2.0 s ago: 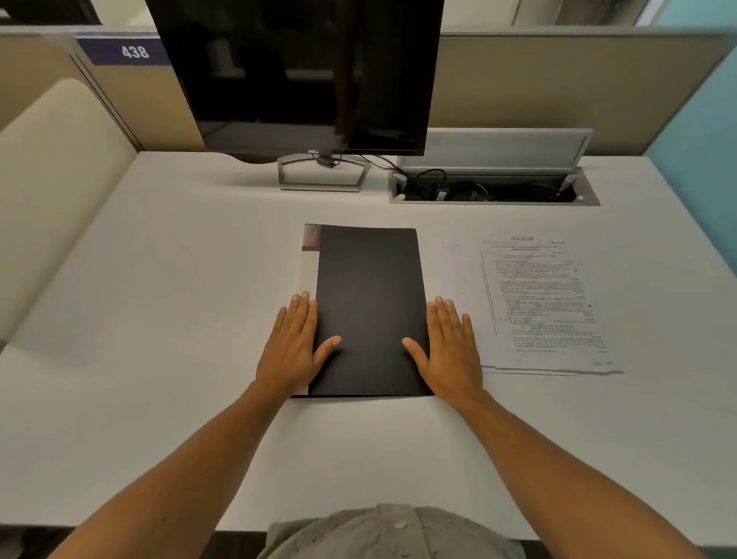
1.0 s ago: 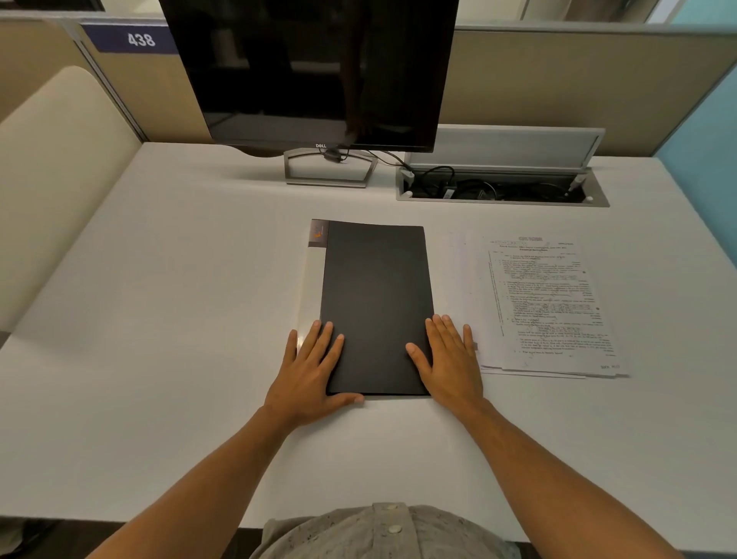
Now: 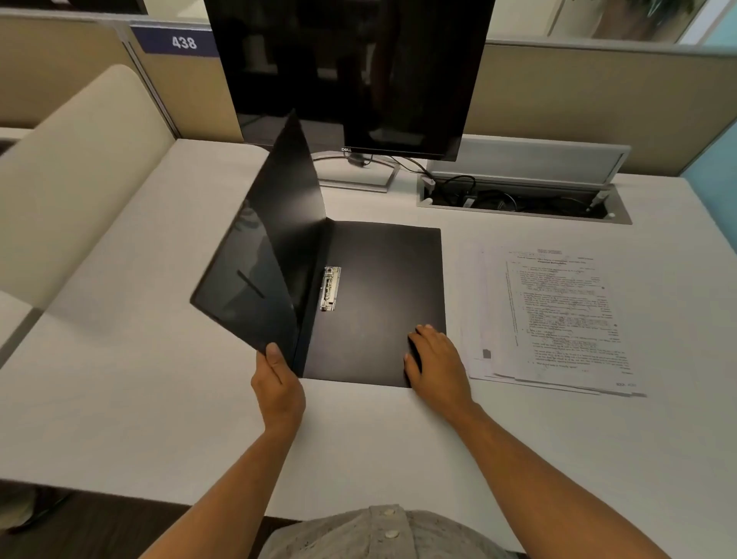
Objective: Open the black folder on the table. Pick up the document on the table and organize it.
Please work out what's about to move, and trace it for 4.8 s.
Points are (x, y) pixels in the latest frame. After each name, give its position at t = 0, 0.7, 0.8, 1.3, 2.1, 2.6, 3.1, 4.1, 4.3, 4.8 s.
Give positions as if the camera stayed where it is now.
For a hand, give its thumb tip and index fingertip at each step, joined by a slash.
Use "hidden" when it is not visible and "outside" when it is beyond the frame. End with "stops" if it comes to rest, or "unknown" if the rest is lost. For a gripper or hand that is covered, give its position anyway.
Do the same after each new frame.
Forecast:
black folder: (326, 294) (311, 295) stops
left hand: (269, 348)/(286, 360) (284, 354)/(295, 381) (307, 350)/(306, 376) (337, 324)/(316, 303) (344, 327)/(320, 302) (339, 314)/(318, 292) (322, 254)/(318, 265) (329, 246)/(322, 243) (341, 253)/(336, 247) (413, 292)/(404, 280)
right hand: (408, 353)/(413, 333) (404, 349)/(411, 334) (405, 349)/(410, 337) (398, 345)/(406, 317) (399, 345)/(408, 317) (399, 345)/(408, 317) (399, 345)/(408, 316) (400, 342)/(408, 318) (400, 342)/(407, 317) (461, 334)/(480, 311)

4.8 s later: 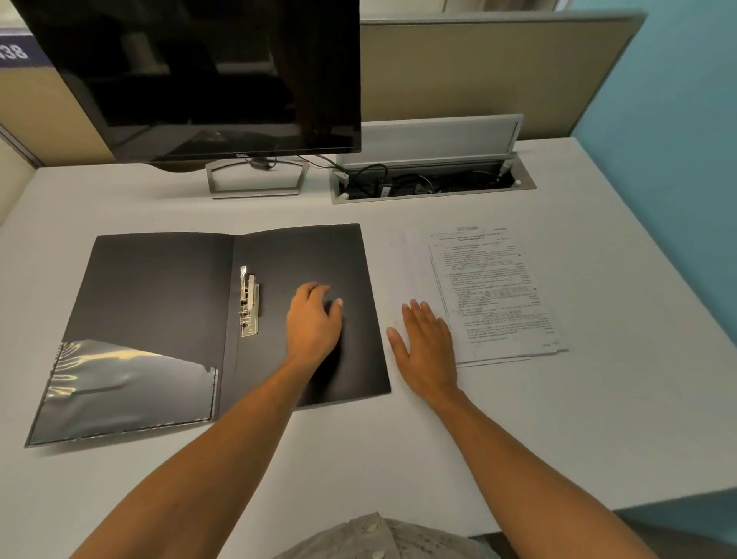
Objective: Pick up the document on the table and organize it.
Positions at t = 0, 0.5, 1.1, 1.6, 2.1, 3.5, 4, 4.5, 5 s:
stack of printed white papers: (474, 294) (474, 294) (468, 295) (459, 299) (459, 295) (318, 261) (318, 262) (313, 257) (318, 252)
left hand: (337, 299)/(326, 287) (406, 312)/(383, 290) (421, 297)/(399, 287) (423, 294)/(402, 287) (433, 302)/(416, 275) (268, 279)/(237, 244) (277, 278)/(256, 250) (270, 271)/(255, 247) (277, 278)/(267, 258)
right hand: (392, 332)/(408, 303) (499, 313)/(523, 296) (515, 308)/(529, 292) (505, 314)/(522, 295) (498, 311)/(514, 299) (364, 264)/(373, 232) (355, 274)/(360, 243) (353, 269)/(358, 243) (354, 275)/(366, 249)

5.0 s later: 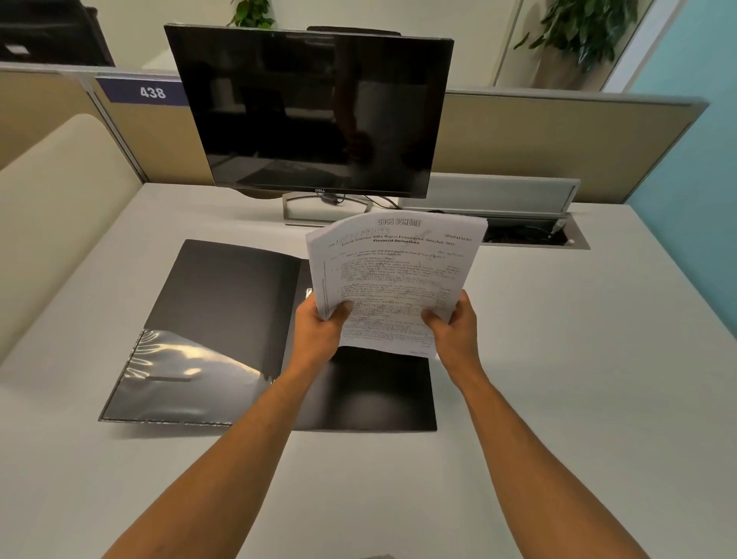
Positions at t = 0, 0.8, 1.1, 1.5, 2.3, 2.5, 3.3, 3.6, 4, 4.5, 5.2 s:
stack of printed white papers: (389, 284) (365, 252) (374, 250) (400, 262) (389, 271) (383, 271) (385, 289) (394, 294) (381, 289) (367, 298) (376, 325)
left hand: (351, 302)/(344, 283) (362, 306)/(344, 284) (363, 308)/(348, 286) (294, 267)/(300, 263) (331, 286)/(320, 263) (345, 301)/(326, 275) (327, 297)/(317, 280) (314, 290)/(297, 281) (325, 305)/(320, 303) (334, 303)/(317, 295) (342, 308)/(332, 294)
right hand: (419, 309)/(433, 286) (416, 313)/(432, 283) (427, 308)/(443, 281) (455, 298)/(464, 275) (437, 288)/(449, 269) (421, 302)/(436, 282) (440, 305)/(448, 291) (444, 309)/(450, 296) (422, 328)/(430, 309) (398, 345)/(409, 324) (415, 324)/(408, 309)

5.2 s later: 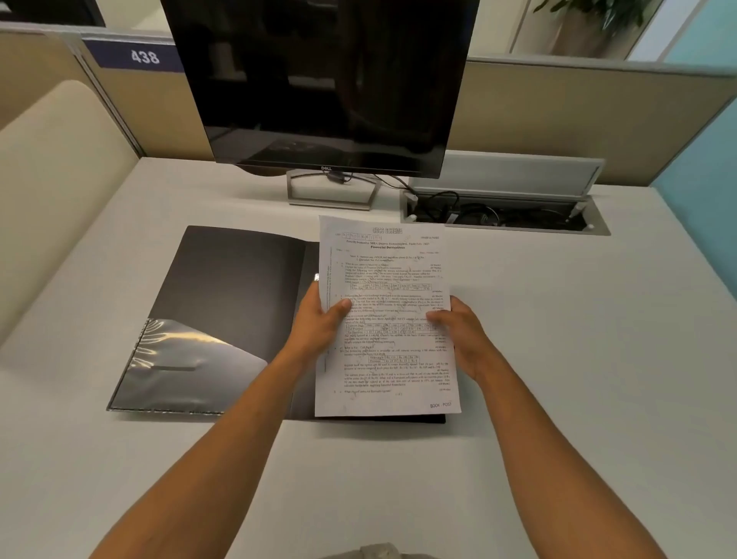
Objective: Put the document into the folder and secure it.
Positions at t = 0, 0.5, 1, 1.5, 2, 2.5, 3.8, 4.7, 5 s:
stack of printed white papers: (386, 315) (384, 316) (386, 313) (376, 314) (373, 315) (371, 315) stops
left hand: (351, 297)/(340, 282) (337, 292)/(325, 285) (316, 294)/(308, 286) (322, 297)/(314, 289) (305, 298)/(312, 290) (316, 298)/(317, 302) (334, 311)/(322, 289) (336, 315)/(331, 302) (336, 315)/(331, 302)
right hand: (427, 315)/(419, 298) (420, 317)/(418, 298) (419, 315)/(417, 298) (408, 314)/(406, 297) (406, 311)/(405, 297) (402, 304)/(404, 294) (408, 310)/(416, 287) (409, 304)/(419, 290) (413, 306)/(423, 293)

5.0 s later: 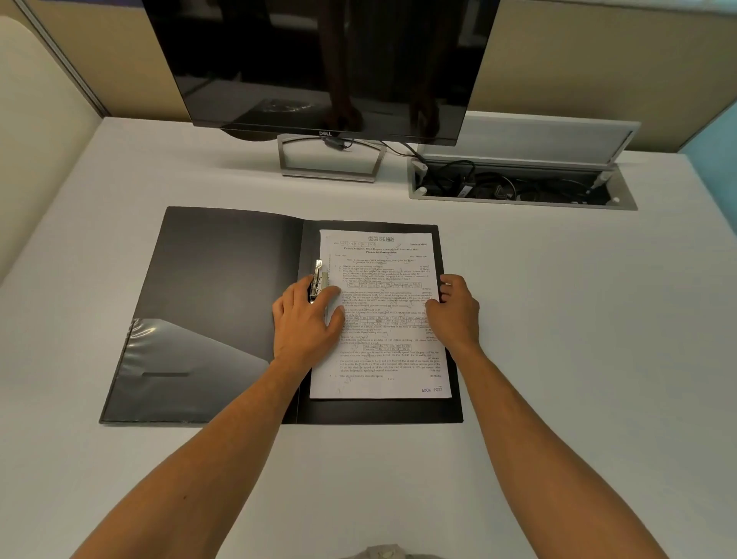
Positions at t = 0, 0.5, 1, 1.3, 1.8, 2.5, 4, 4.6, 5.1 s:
left hand: (342, 308)/(335, 291) (342, 307)/(335, 291) (343, 308)/(334, 291) (343, 307)/(335, 292) (343, 308)/(335, 292) (343, 308)/(335, 293) (341, 307)/(335, 292) (336, 291)/(316, 265) (309, 267)/(307, 257)
right hand: (426, 296)/(437, 280) (430, 299)/(438, 287) (438, 314)/(446, 302) (448, 309)/(450, 301) (430, 268)/(447, 251) (432, 251)/(450, 234) (442, 309)/(450, 285) (425, 298)/(433, 280) (395, 298)/(414, 278)

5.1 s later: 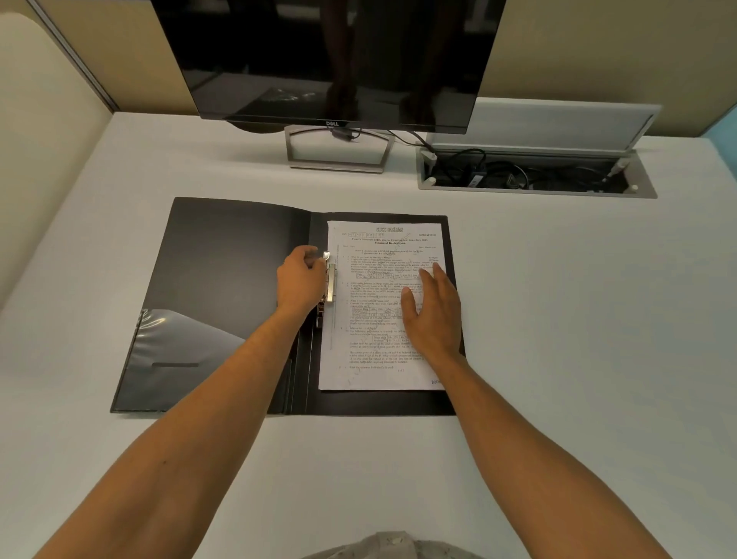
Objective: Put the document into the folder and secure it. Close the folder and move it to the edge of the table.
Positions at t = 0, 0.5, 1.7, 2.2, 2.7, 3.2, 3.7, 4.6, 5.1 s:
black folder: (302, 305) (302, 305) (302, 305) (302, 305) (302, 305) (302, 305) (373, 318) (401, 322) (470, 360)
stack of printed white papers: (385, 303) (385, 303) (385, 303) (385, 303) (385, 303) (385, 303) (462, 318) (478, 324) (478, 324)
left hand: (318, 260)/(315, 249) (318, 252)/(325, 254) (324, 306)/(316, 313) (327, 315)/(315, 315) (326, 312)/(318, 310) (347, 315)/(342, 306) (331, 291)/(324, 280) (266, 225)/(263, 218) (464, 249)/(459, 207)
right hand: (404, 290)/(423, 269) (402, 294)/(420, 274) (402, 296)/(419, 276) (404, 295)/(419, 275) (404, 295)/(419, 275) (423, 328)/(441, 304) (478, 333)/(495, 305) (494, 336)/(511, 308) (486, 333)/(496, 312)

